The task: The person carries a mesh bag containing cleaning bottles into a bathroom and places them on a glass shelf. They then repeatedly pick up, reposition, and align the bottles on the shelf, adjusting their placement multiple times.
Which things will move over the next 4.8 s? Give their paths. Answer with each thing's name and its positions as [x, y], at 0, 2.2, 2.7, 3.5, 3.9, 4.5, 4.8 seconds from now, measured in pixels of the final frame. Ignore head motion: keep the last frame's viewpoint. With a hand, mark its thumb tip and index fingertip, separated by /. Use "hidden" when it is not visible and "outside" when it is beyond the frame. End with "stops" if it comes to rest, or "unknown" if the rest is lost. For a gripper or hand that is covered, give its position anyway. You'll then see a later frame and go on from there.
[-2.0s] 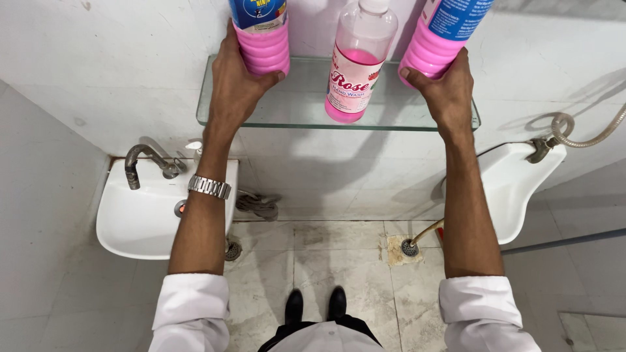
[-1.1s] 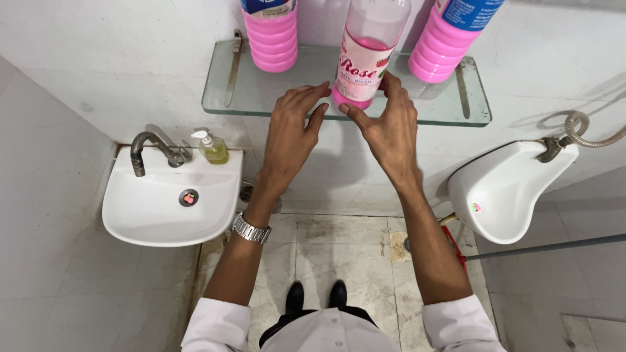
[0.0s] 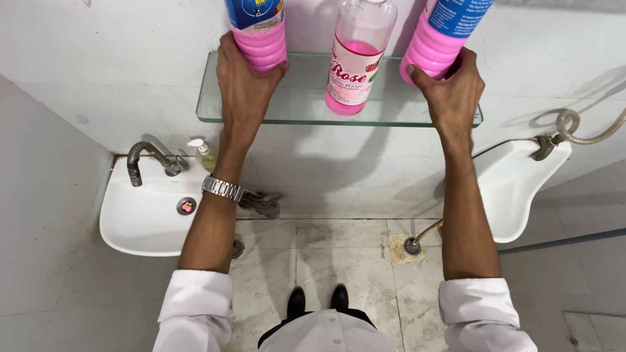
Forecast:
full pink cleaner bottle with red cap: [257, 24] [367, 8] stops
partly full pink cleaner bottle with red cap: [444, 29] outside stops
left hand: [287, 64]/[241, 32] outside outside outside outside outside outside
right hand: [410, 68]/[449, 50] outside outside outside outside outside outside

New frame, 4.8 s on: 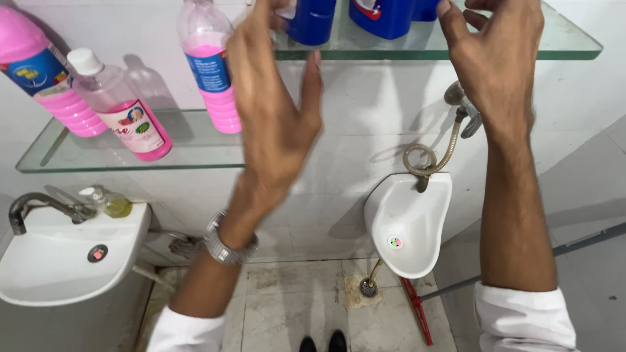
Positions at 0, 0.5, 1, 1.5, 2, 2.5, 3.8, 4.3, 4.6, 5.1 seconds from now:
blue ribbed Home Ninja cleaner bottle: [309, 20] [309, 20] [309, 20] [309, 20] [309, 20] [309, 20] outside outside outside outside
blue Super Clear bottle: [381, 17] [381, 17] [361, 19] [390, 17] [393, 7] outside outside outside outside outside
blue Super Clear bottle: [425, 10] [422, 3] [481, 3] [482, 5] [490, 3] outside stops
left hand: [322, 65]/[280, 12] [414, 22]/outside [360, 7]/[338, 18] [406, 19]/[381, 28] [404, 29]/[377, 23] [410, 34]/outside [330, 45]/outside [332, 47]/outside [330, 39]/outside [451, 49]/outside
right hand: [440, 12]/outside outside [468, 11]/outside [468, 16]/outside [473, 21]/outside [487, 18]/outside [381, 33]/outside [379, 35]/outside [395, 45]/outside [516, 28]/outside

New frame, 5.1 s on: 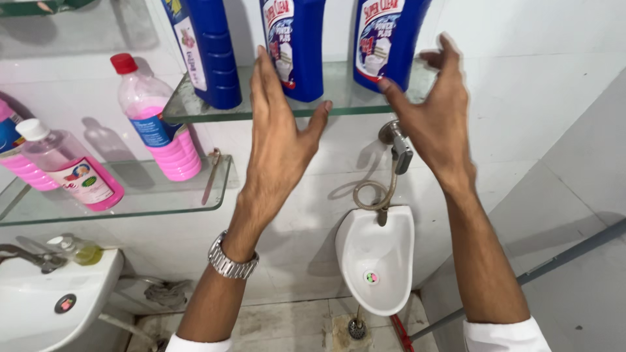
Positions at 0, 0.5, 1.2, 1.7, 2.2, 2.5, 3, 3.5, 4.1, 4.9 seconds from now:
blue ribbed Home Ninja cleaner bottle: [203, 47] [203, 47] [203, 47] [203, 47] [192, 30] [195, 32] [204, 60] hidden hidden hidden
blue Super Clear bottle: [295, 44] [288, 15] [290, 6] [296, 25] [288, 25] [290, 28] [292, 54] hidden hidden hidden
blue Super Clear bottle: [389, 41] [387, 14] [394, 3] [374, 28] [374, 28] [374, 28] [374, 28] hidden hidden hidden
left hand: [328, 105]/[258, 50] [322, 89]/[252, 38] [318, 88]/[254, 35] [238, 92]/[141, 47] [245, 101]/[193, 76] [245, 102]/[194, 75] [242, 125]/[158, 101] [315, 214]/[302, 196] [319, 211]/[313, 195] [326, 215]/[317, 195]
right hand: [384, 84]/[444, 37] [374, 81]/[407, 62] [372, 79]/[429, 40] [293, 97]/[340, 47] [293, 94]/[326, 60] [293, 94]/[326, 59] [338, 133]/[356, 97] [377, 168]/[393, 161] [375, 150]/[376, 171] [387, 154]/[403, 147]

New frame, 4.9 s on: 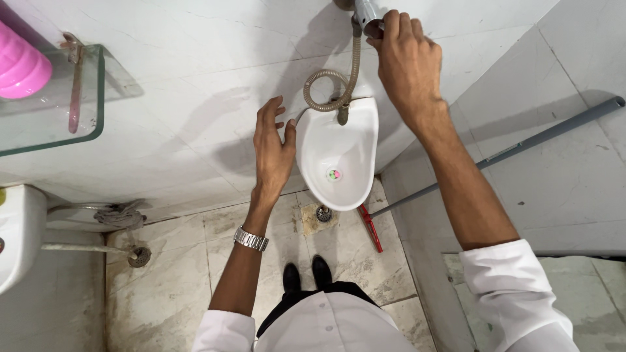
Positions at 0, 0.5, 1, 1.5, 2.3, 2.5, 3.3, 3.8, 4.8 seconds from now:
partly full pink cleaner bottle with red cap: [18, 61] [18, 61] [18, 61] [18, 61] outside outside outside outside outside
left hand: [291, 122]/[279, 97] [291, 125]/[277, 100] [247, 126]/[233, 102] outside [53, 71]/[20, 23] [64, 76]/[7, 20] [68, 82]/outside [64, 100]/outside [33, 128]/outside
right hand: [369, 36]/[391, 26] [360, 37]/[359, 82] [301, 103]/[283, 101] [80, 91]/[83, 39] [69, 73]/[88, 28] [66, 71]/[81, 25] [42, 57]/[57, 10] [50, 68]/[73, 20] [53, 67]/[71, 18]

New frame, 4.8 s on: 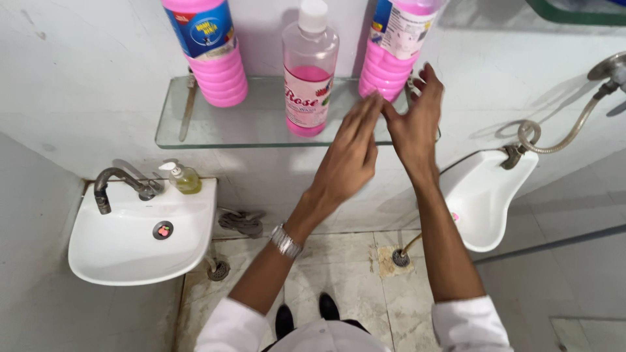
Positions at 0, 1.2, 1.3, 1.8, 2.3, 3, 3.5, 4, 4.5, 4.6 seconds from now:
full pink cleaner bottle with red cap: [208, 41] [208, 41] [208, 41] [209, 42] [209, 48] [204, 44] [167, 79] stops
left hand: [371, 140]/[376, 96] [273, 132]/[268, 104] [249, 124]/[244, 98] [239, 97]/[193, 62] [236, 95]/[188, 57] [184, 102]/[185, 67] [184, 162]/[173, 127] [137, 242]/[140, 228] [173, 204]/[157, 179] [179, 202]/[163, 171]
right hand: [379, 96]/[426, 64] [297, 127]/[326, 97] [296, 128]/[326, 97] [297, 132]/[327, 91] [288, 153]/[294, 126] [196, 95]/[234, 65] [185, 151]/[183, 126] [174, 188]/[186, 166] [184, 184]/[187, 162] [181, 184]/[187, 162]

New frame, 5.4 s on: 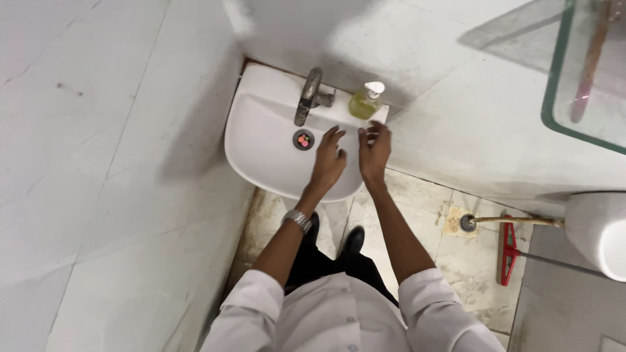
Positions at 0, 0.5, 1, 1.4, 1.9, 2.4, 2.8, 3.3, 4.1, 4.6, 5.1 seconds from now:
left hand: [341, 151]/[344, 130] [265, 158]/[267, 144] [257, 155]/[257, 140] [256, 157]/[256, 142] [255, 153]/[255, 137] [256, 144]/[258, 125] [297, 124]/[297, 109] [467, 148]/[483, 133] outside outside outside
right hand: [359, 128]/[370, 118] [330, 86]/[324, 87] [322, 119]/[320, 100] [329, 120]/[326, 100] [332, 97]/[332, 90] [335, 113]/[335, 94] [338, 117]/[337, 138] [484, 173]/[499, 148] outside outside outside

